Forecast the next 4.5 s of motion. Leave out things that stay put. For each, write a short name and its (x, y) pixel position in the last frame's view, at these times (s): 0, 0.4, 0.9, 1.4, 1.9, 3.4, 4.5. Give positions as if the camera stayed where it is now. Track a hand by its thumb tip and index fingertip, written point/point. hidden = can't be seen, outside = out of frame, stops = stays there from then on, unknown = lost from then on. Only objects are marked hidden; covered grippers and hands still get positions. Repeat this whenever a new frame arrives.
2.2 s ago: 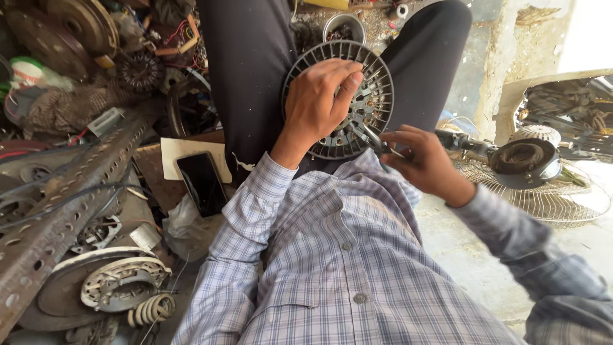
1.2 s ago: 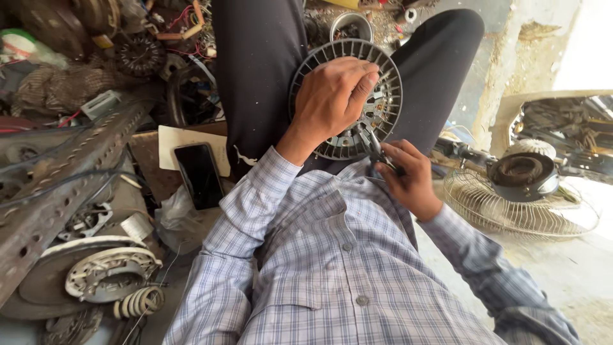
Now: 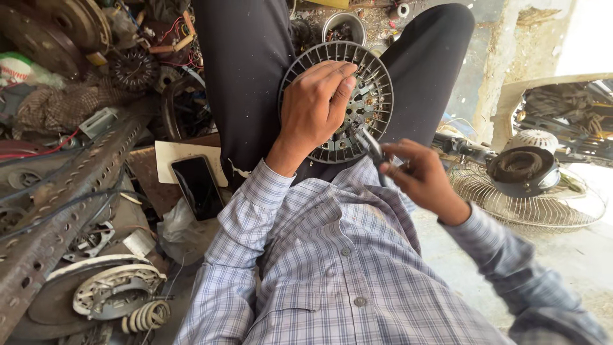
round slotted fan motor housing: (336, 103) (333, 100) (334, 103) (332, 103) (335, 104) (359, 101) (339, 106)
blue-handled long-nose pliers: (376, 153) (376, 148) (369, 152) (373, 151) (366, 156) (418, 89) (373, 156)
left hand: (352, 75)/(353, 65) (355, 73)/(353, 63) (351, 71)/(351, 65) (365, 108)/(352, 93) (351, 145)/(346, 143) (371, 91)/(367, 67) (357, 87)/(342, 69)
right hand: (380, 168)/(376, 152) (374, 159)/(373, 138) (363, 159)/(366, 141) (383, 158)/(371, 146) (376, 173)/(369, 154) (428, 119)/(404, 85) (389, 180)/(365, 140)

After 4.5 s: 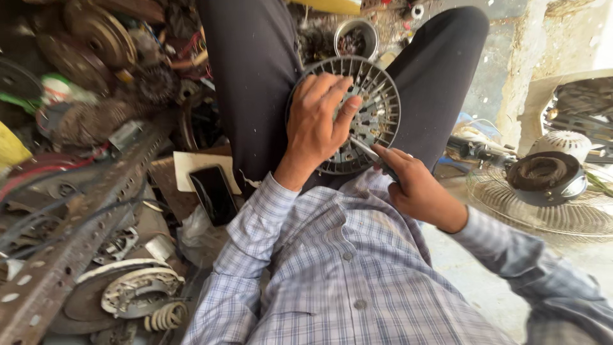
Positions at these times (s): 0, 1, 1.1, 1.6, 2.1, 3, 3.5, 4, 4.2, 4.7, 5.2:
blue-handled long-nose pliers: (381, 162) (381, 172) (405, 151) (426, 104) (390, 180) (383, 172) (390, 170) (378, 170) (386, 169) (378, 168) (421, 103)
left hand: (360, 97)/(348, 78) (357, 96)/(354, 74) (353, 97)/(350, 74) (347, 106)/(335, 73) (363, 106)/(365, 74) (363, 106)/(362, 80) (365, 106)/(361, 80) (367, 106)/(362, 80) (366, 103)/(361, 80) (364, 99)/(360, 82) (349, 111)/(343, 85)
right hand: (398, 186)/(373, 146) (379, 193)/(383, 179) (390, 188)/(396, 174) (433, 140)/(425, 129) (410, 218)/(393, 199) (396, 204)/(387, 192) (409, 202)/(398, 189) (384, 199)/(378, 186) (397, 201)/(387, 187) (378, 190)/(386, 176) (429, 135)/(426, 126)

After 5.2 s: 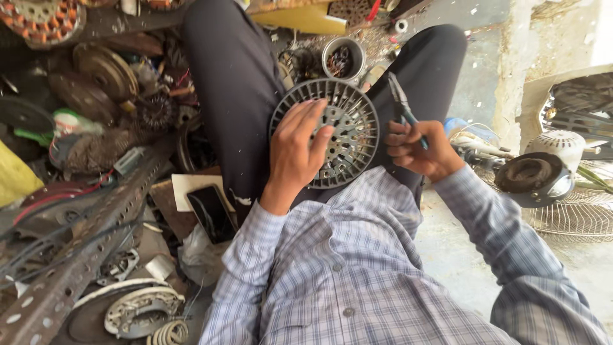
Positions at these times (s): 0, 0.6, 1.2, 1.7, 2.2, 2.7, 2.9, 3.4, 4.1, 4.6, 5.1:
blue-handled long-nose pliers: (405, 111) (378, 190) (381, 188) (383, 178) (373, 187) (369, 183) (371, 188) (369, 183) (371, 179) (376, 193) (377, 184)
left hand: (331, 124)/(325, 101) (322, 123)/(338, 91) (332, 130)/(338, 97) (340, 130)/(338, 96) (337, 127)/(338, 96) (339, 131)/(337, 98) (338, 128)/(335, 100) (339, 128)/(335, 97) (339, 128)/(334, 98) stops
right hand: (415, 142)/(412, 133) (399, 221)/(387, 209) (403, 212)/(389, 204) (412, 200)/(397, 195) (386, 221)/(378, 207) (375, 209)/(372, 200) (378, 217)/(371, 205) (371, 209)/(371, 201) (383, 206)/(381, 195) (391, 222)/(378, 210) (401, 213)/(385, 202)

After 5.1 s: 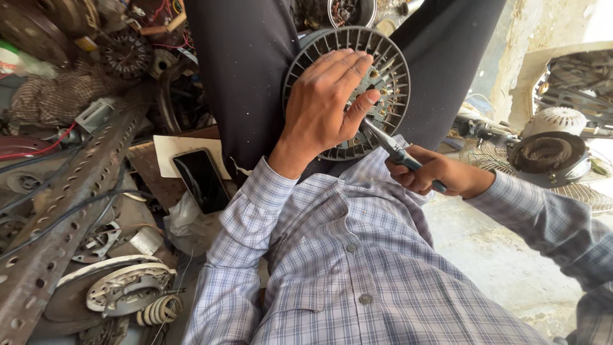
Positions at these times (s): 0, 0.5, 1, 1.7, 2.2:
round slotted fan motor housing: (346, 94) (343, 88) (339, 77) stops
blue-handled long-nose pliers: (398, 154) (384, 155) (396, 163) (401, 165) (388, 166)
left hand: (379, 92)/(368, 55) (380, 94)/(369, 56) (371, 93)/(364, 55) stops
right hand: (423, 187)/(405, 174) (388, 181)/(391, 168) (406, 193)/(401, 178) (409, 194)/(405, 177) (382, 175)/(388, 163)

